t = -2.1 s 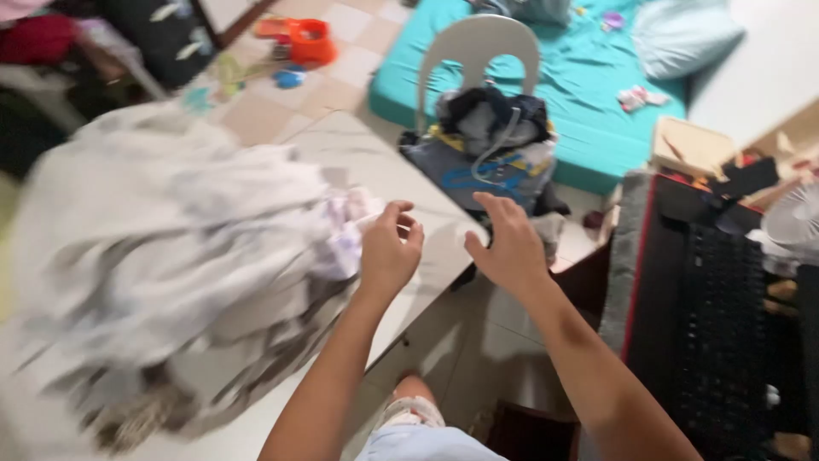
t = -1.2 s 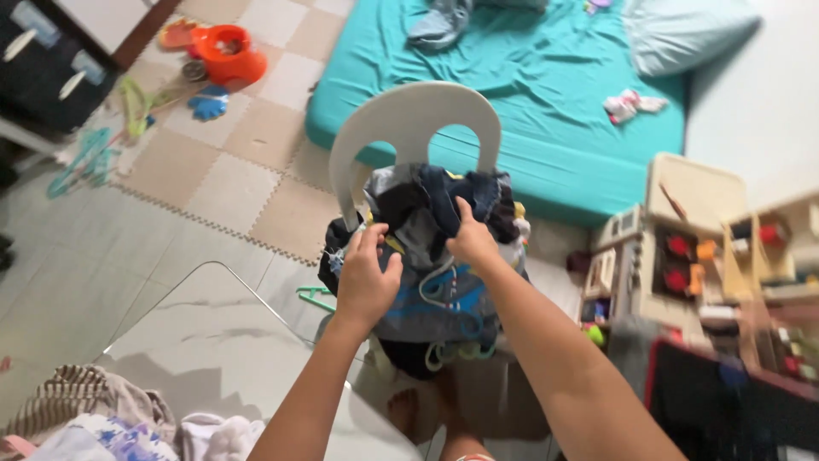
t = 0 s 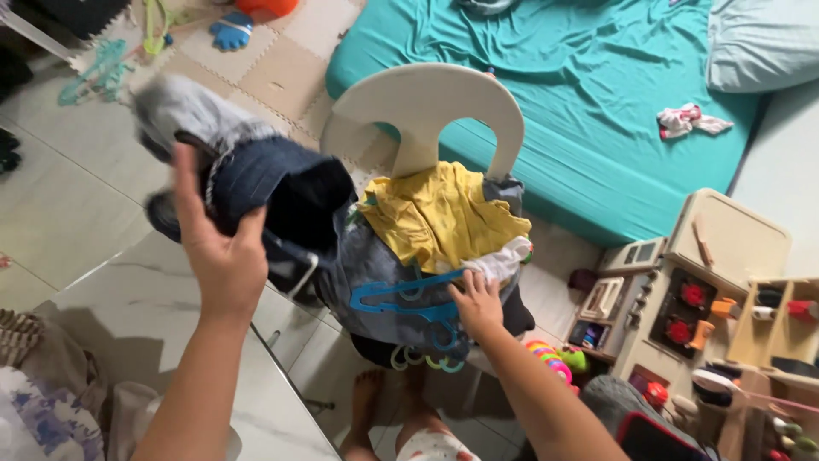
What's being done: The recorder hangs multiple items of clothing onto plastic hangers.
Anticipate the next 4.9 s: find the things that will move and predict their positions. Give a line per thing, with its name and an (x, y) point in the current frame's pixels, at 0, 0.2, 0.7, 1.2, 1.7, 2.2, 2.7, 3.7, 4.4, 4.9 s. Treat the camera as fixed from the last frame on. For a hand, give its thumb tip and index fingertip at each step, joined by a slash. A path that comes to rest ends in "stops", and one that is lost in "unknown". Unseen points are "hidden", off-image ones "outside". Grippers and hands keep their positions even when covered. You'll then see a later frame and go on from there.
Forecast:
bundle of dark denim shorts with grey and black clothes: (250, 179) (277, 243) (286, 232) (351, 237) (344, 254) (328, 253) (330, 263) (163, 356) (140, 348) (140, 348)
blue plastic hanger: (409, 301) (422, 297) (505, 114) (465, 121) (466, 173) (461, 176) (378, 209) (245, 255) (343, 272) (329, 290)
small white sock: (499, 262) (499, 262) (438, 237) (411, 263) (420, 222) (385, 234) (398, 240) (158, 363) (158, 354) (158, 354)
left hand: (252, 206)/(199, 161) (206, 223)/(213, 209) (300, 220)/(299, 220) (392, 233)/(389, 223) (408, 252)/(405, 244) (395, 224)/(391, 215) (412, 247)/(408, 231) (156, 398)/(151, 386) (394, 264)/(375, 233) (361, 237)/(356, 200)
right hand: (460, 300)/(451, 284) (468, 301)/(463, 284) (478, 198)/(490, 186) (449, 201)/(457, 193) (459, 175)/(443, 171) (414, 210)/(390, 209) (423, 217)/(411, 225) (275, 267)/(279, 266) (377, 296)/(373, 290) (442, 282)/(430, 264)

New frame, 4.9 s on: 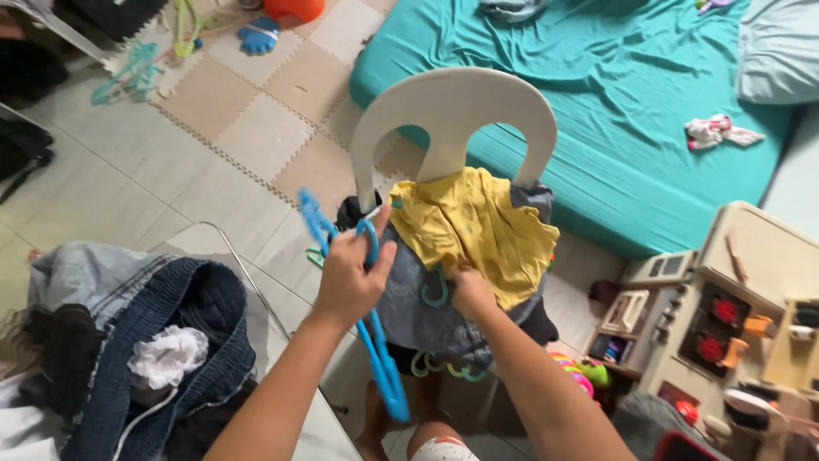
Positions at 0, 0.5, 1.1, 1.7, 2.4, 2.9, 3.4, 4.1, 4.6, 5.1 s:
blue plastic hanger: (358, 301) (327, 312) (374, 267) (367, 287) (319, 337) (397, 321) (326, 256) (381, 341) (304, 375) (264, 327)
yellow shirt: (476, 230) (475, 221) (423, 231) (417, 268) (399, 277) (433, 268) (402, 267) (378, 255) (342, 248) (288, 234)
teal plastic hanger: (435, 284) (431, 251) (475, 210) (463, 234) (521, 230) (427, 189) (498, 197) (428, 207) (376, 194) (450, 217)
left hand: (389, 245)/(386, 206) (353, 251)/(348, 212) (429, 215)/(374, 177) (305, 213)/(311, 209) (295, 238)/(305, 238) (414, 270)/(422, 235) (401, 256)/(418, 228) (331, 242)/(351, 220) (336, 304)/(242, 226) (208, 245)/(176, 211)
right hand: (461, 291)/(449, 273) (452, 259)/(450, 249) (475, 237)/(471, 212) (487, 255)/(482, 244) (571, 248)/(550, 238) (477, 180)/(469, 173) (518, 191)/(516, 181) (404, 252)/(404, 238) (390, 193)/(354, 192) (429, 203)/(412, 206)

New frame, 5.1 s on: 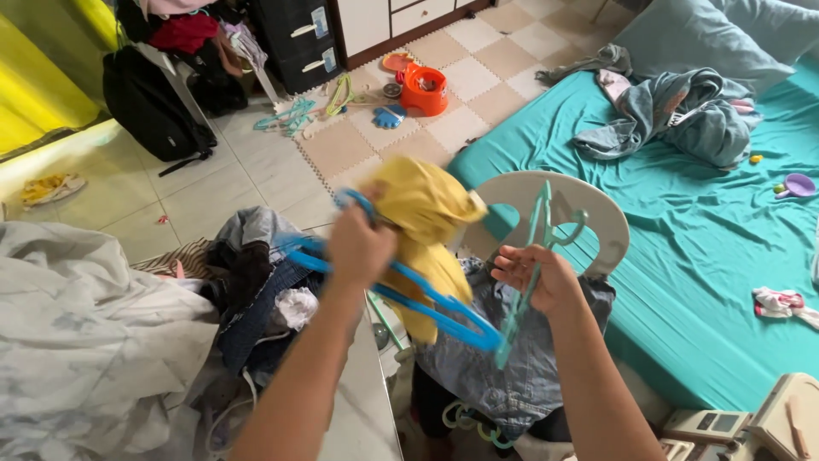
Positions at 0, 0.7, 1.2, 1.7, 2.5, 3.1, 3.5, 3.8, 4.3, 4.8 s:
blue plastic hanger: (390, 288) (186, 340) (441, 279) (488, 296) (453, 286) (449, 267) (459, 282) (459, 286) (465, 277) (474, 303)
yellow shirt: (420, 237) (258, 272) (224, 291) stops
teal plastic hanger: (535, 266) (437, 268) (430, 222) (500, 296) (459, 294) (462, 284) hidden hidden hidden hidden
blue denim shorts with white pockets: (512, 352) (512, 352) (512, 352) (512, 352) (590, 239) (601, 259) (593, 273) (580, 268) (603, 275) (543, 265)
teal plastic hanger: hidden hidden hidden hidden (522, 310) (548, 231) (563, 258) (552, 259) (546, 251) (531, 267)
left hand: (382, 220)/(373, 194) (261, 273)/(222, 219) (488, 248)/(467, 226) (506, 253)/(499, 234) (525, 305)/(506, 245) (510, 241)/(508, 230) (508, 245)/(492, 223) (525, 270)/(494, 244) (496, 225)/(492, 212) (482, 214)/(481, 228)
right hand: (522, 251)/(507, 251) (421, 251)/(425, 245) (460, 249)/(452, 248) (543, 329)/(544, 328) (582, 241)/(572, 240) (574, 263)/(597, 237) (547, 259)/(564, 245) (538, 268)/(546, 247) (567, 253)/(567, 232) (533, 296)/(565, 269)

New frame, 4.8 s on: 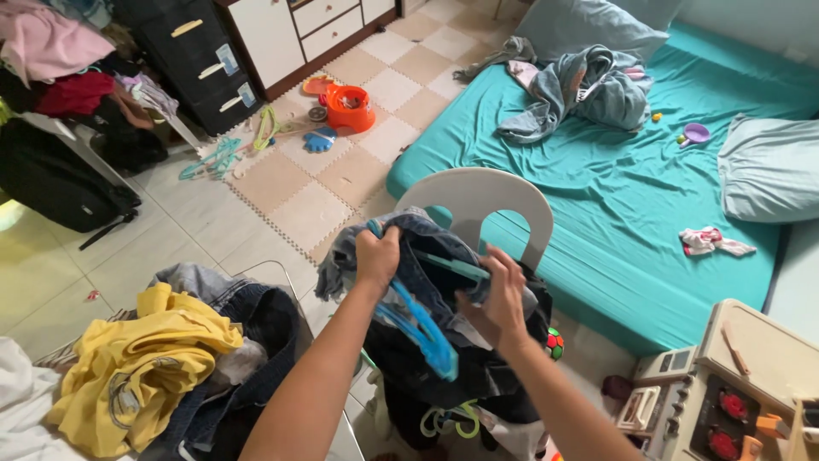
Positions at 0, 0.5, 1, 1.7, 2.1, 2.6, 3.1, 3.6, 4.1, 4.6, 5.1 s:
blue plastic hanger: (409, 314) (382, 333) (358, 342) (386, 323) (372, 320) (340, 305) (371, 336) (401, 327) (387, 344) (382, 350) outside
teal plastic hanger: hidden (395, 351) (368, 358) (375, 340) (379, 332) (341, 320) (369, 320) (397, 321) (398, 350) (396, 353) outside
blue denim shorts with white pockets: (422, 275) (437, 279) (434, 304) (446, 280) (452, 294) (446, 295) (455, 292) (448, 267) (446, 282) (430, 274) (262, 245)
teal plastic hanger: (454, 266) (471, 256) (455, 272) (483, 281) (467, 272) (476, 274) (448, 280) (575, 205) (511, 239) (472, 313) (326, 108)
left hand: (398, 225)/(402, 238) (408, 230)/(419, 232) (430, 265)/(427, 250) (382, 244)/(369, 232) (398, 257)/(386, 241) (365, 242)/(364, 237) (415, 265)/(405, 262) (411, 252)/(394, 265) (422, 246)/(421, 237) (411, 248)/(380, 215) outside
right hand: (464, 294)/(483, 262) (466, 263)/(493, 256) (454, 278)/(458, 255) (482, 285)/(483, 271) (472, 282)/(472, 272) (497, 290)/(500, 274) (491, 276)/(489, 261) (556, 196)/(565, 189) (476, 279)/(490, 240) (456, 264)/(458, 252) (291, 164)/(283, 153)

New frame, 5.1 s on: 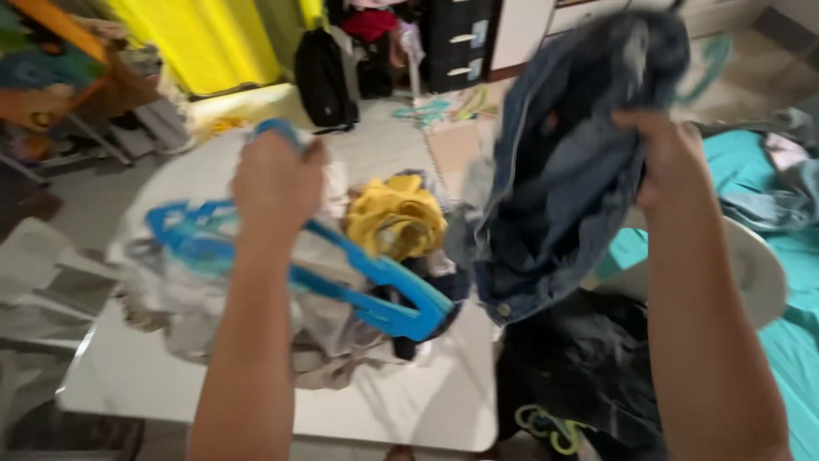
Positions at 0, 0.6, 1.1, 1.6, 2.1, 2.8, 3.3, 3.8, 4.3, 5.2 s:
blue plastic hanger: (301, 262) (228, 275) (400, 246) (569, 281) (585, 276) (562, 292) (564, 274) (584, 252) (588, 256) (630, 291)
teal plastic hanger: (301, 266) (354, 249) (403, 233) (572, 272) (591, 286) (564, 300) (579, 281) (594, 260) (611, 273) (644, 297)
blue denim shorts with white pockets: (569, 166) (334, 192) (368, 234) stops
teal plastic hanger: (697, 77) (382, 198) (455, 255) (596, 225) (599, 316) (566, 309) (576, 278) (608, 276) (625, 286) (656, 306)
plain black garment: (582, 359) (582, 359) (582, 359) (582, 359) (582, 359) (628, 329) (688, 267) (688, 267) (655, 203) (685, 244)
lime green plastic hanger: (557, 432) (557, 432) (557, 432) (557, 432) (557, 432) (586, 399) (685, 300) (703, 255) (693, 256) (734, 282)
left hand: (321, 139)/(290, 142) (254, 195)/(244, 179) (510, 222)/(492, 218) (649, 262)/(630, 238) (631, 275)/(640, 268) (605, 298)/(622, 288) (627, 277)/(626, 239) (662, 246)/(651, 229) (651, 256)/(636, 204) (627, 223)/(652, 200)
right hand: (625, 114)/(615, 102) (361, 196)/(370, 195) (472, 220)/(460, 211) (588, 273)/(579, 272) (631, 323)/(631, 300) (624, 364)/(639, 357) (724, 282)/(736, 260) (695, 279)/(713, 266) (681, 276)/(690, 270) (672, 303)/(723, 275)

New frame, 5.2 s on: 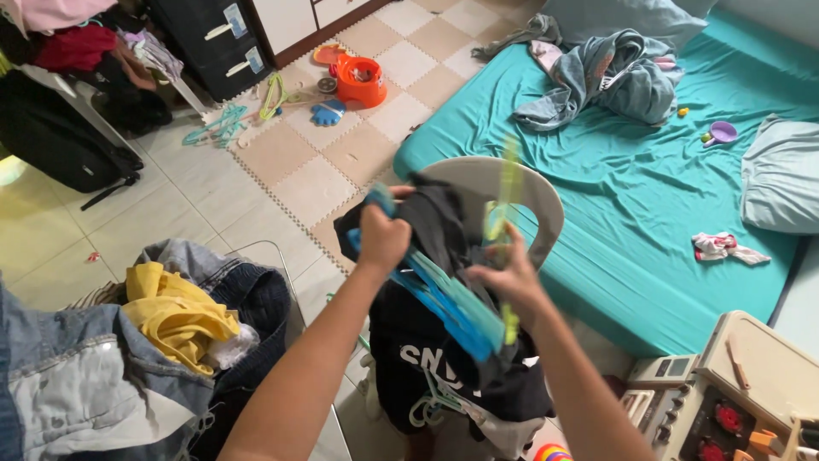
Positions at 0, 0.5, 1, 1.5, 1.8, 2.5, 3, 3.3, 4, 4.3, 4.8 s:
blue plastic hanger: (429, 288) (381, 288) (386, 288) (364, 335) (371, 361) (394, 345) (400, 302) (398, 304) (370, 282) (387, 268) (391, 216)
teal plastic hanger: (442, 288) (391, 290) (384, 328) (379, 357) (376, 372) hidden hidden hidden hidden hidden hidden
teal plastic hanger: (454, 292) (400, 295) (393, 334) (387, 363) (384, 378) hidden hidden hidden hidden hidden hidden
plain black garment: (429, 243) (444, 282) (444, 282) (444, 282) (444, 282) (444, 282) (444, 282) (444, 282) (444, 282) hidden hidden
lime green plastic hanger: (505, 237) (505, 219) (431, 311) (372, 365) (389, 387) (417, 349) (429, 299) (426, 301) (406, 297) (421, 268) (409, 199)
black VANS shirt: (442, 359) (442, 359) (442, 359) (442, 359) (442, 359) (480, 316) (470, 293) (470, 302) (441, 348) stops
white patterned cloth: (505, 433) (505, 433) (505, 433) (505, 433) (505, 433) (505, 433) (505, 433) (480, 400) (563, 350) (525, 286) (486, 228)
white plastic hanger: hidden hidden hidden hidden hidden hidden (435, 405) (435, 405) (586, 261) (560, 190) (482, 120)
left hand: (398, 222)/(409, 190) (402, 218)/(399, 201) (431, 249)/(431, 237) (425, 339)/(420, 334) (428, 341)/(427, 337) (463, 331)/(436, 313) (417, 256)/(419, 246) (415, 261)/(419, 250) (412, 236)/(415, 228) (405, 203)/(406, 185) (346, 157)/(343, 154)
right hand: (472, 275)/(504, 226) (498, 219)/(509, 202) (421, 292)/(424, 281) (491, 324)/(481, 320) (467, 345)/(471, 338) (516, 285)/(508, 271) (492, 355)/(491, 352) (460, 411)/(463, 384) (584, 280)/(589, 278) (550, 211)/(555, 203) (487, 187)/(503, 171)

